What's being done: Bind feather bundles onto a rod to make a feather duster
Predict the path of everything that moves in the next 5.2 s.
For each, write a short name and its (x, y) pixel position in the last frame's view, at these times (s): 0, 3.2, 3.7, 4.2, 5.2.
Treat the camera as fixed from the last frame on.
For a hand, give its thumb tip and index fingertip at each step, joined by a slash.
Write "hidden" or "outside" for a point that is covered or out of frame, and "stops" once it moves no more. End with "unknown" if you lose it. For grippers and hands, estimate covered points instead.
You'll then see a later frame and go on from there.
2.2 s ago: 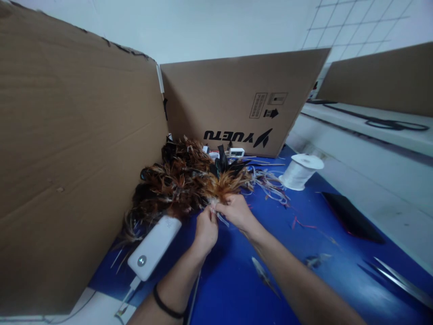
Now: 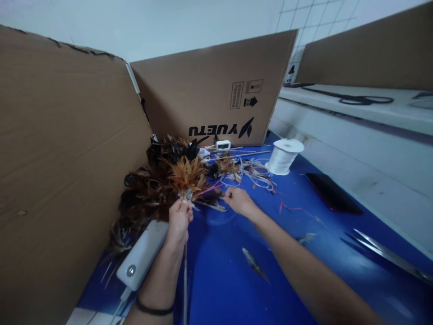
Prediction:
feather duster on rod: (187, 180) (201, 185) (197, 181) (194, 181) (207, 183)
red binding string: (210, 189) hidden hidden (209, 205) hidden
left hand: (192, 198)/(190, 204) (202, 205)/(202, 210) (200, 203)/(197, 210) (199, 203)/(194, 208) unknown
right hand: (228, 199)/(226, 199) (206, 204)/(204, 203) (211, 210)/(209, 201) (213, 208)/(215, 201) (213, 207)/(211, 212)

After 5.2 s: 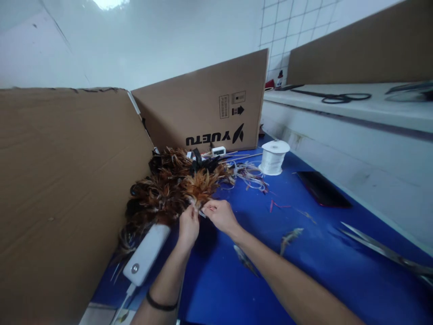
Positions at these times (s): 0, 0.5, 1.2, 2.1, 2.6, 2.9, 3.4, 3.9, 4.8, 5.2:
feather duster on rod: (199, 188) (209, 184) (216, 180) (221, 179) (232, 176) (238, 173) (227, 177) (211, 187) (191, 184) (181, 183)
right hand: (205, 208)/(204, 214) (207, 200)/(209, 207) (214, 200)/(211, 202) (219, 194)/(215, 196) (227, 188)/(224, 195) (232, 185)/(231, 194) (224, 190)/(226, 202) (214, 208)/(216, 214) (213, 211)/(211, 215) (218, 213)/(218, 215)

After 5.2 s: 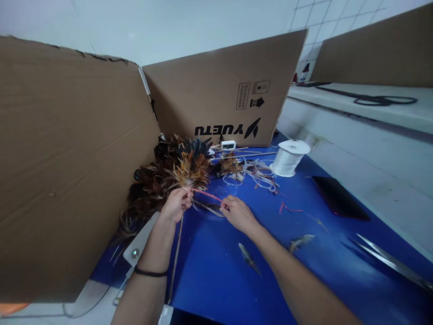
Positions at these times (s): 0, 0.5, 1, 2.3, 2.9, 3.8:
feather duster on rod: (189, 172) (196, 179) (203, 181) (207, 184) (170, 169) (178, 174)
red binding string: (208, 195) (212, 202) hidden hidden (201, 188) (201, 192)
small brown feather bundle: hidden (247, 176) (212, 187) hidden hidden hidden
left hand: (193, 190)/(190, 193) (200, 193)/(197, 201) (205, 196)/(204, 204) unknown
right hand: (223, 208)/(223, 210) (236, 185)/(238, 184) (203, 195)/(206, 198) (207, 201)/(211, 200) (213, 194)/(212, 194) (222, 186)/(226, 187)

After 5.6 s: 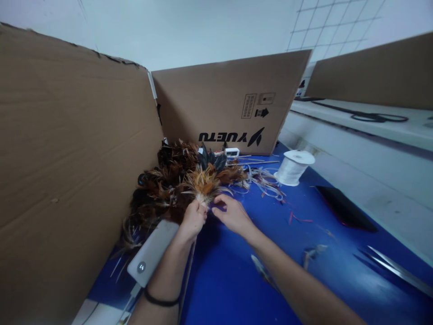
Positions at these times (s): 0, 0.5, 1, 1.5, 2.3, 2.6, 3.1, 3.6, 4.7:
feather duster on rod: (204, 185) (208, 186) (219, 187) (230, 185) (233, 174) (245, 170) (260, 166) (270, 163) (275, 157)
left hand: (208, 202)/(205, 209) (211, 204)/(209, 211) (214, 215)/(218, 216) (225, 210)/(229, 215) (220, 205)/(221, 191) (225, 200)/(227, 189) (234, 196)/(237, 183) (250, 192)/(250, 183) (268, 185)/(261, 192)
right hand: (215, 208)/(212, 205) (211, 206)/(212, 211) (218, 206)/(225, 218) (226, 205)/(227, 214) unknown

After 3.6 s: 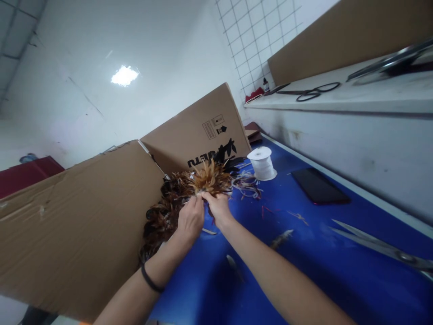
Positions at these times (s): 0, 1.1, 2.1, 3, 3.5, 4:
feather duster on rod: (209, 179) (203, 176) (205, 181) (202, 181) stops
left hand: (200, 204)/(203, 196) (202, 197)/(201, 203) (197, 204)/(200, 198) (195, 198)/(198, 208) (194, 201)/(198, 205) (198, 207)/(199, 197)
right hand: (203, 192)/(203, 195) (201, 191)/(206, 202) (201, 195)/(201, 196) (200, 200)/(207, 205) (199, 203)/(204, 210) (197, 199)/(200, 208)

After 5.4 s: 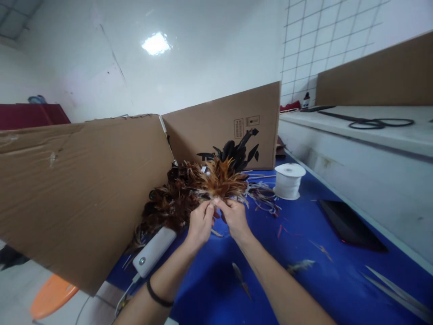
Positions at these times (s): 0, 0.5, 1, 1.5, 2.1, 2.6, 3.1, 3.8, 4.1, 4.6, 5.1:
feather duster on rod: (221, 181) (219, 182) (221, 181) (218, 179) (215, 181) (213, 179) (213, 175) (209, 182) (213, 183) (216, 189) (210, 193)
left hand: (213, 205)/(219, 211) (209, 208)/(214, 210) (210, 201)/(212, 212) (212, 204)/(212, 204) (211, 206)/(210, 210) (210, 205)/(210, 207) (209, 204)/(210, 208) (210, 207)/(208, 213) (213, 206)/(212, 210) (217, 207)/(217, 212) (213, 210)/(213, 216)
right hand: (216, 200)/(220, 210) (212, 203)/(219, 213) (214, 202)/(218, 211) (212, 202)/(216, 212) (211, 204)/(214, 213) (212, 203)/(208, 208) (211, 200)/(209, 209) (212, 206)/(211, 214) (215, 206)/(212, 211) (218, 209)/(215, 214) (213, 214)/(212, 218)

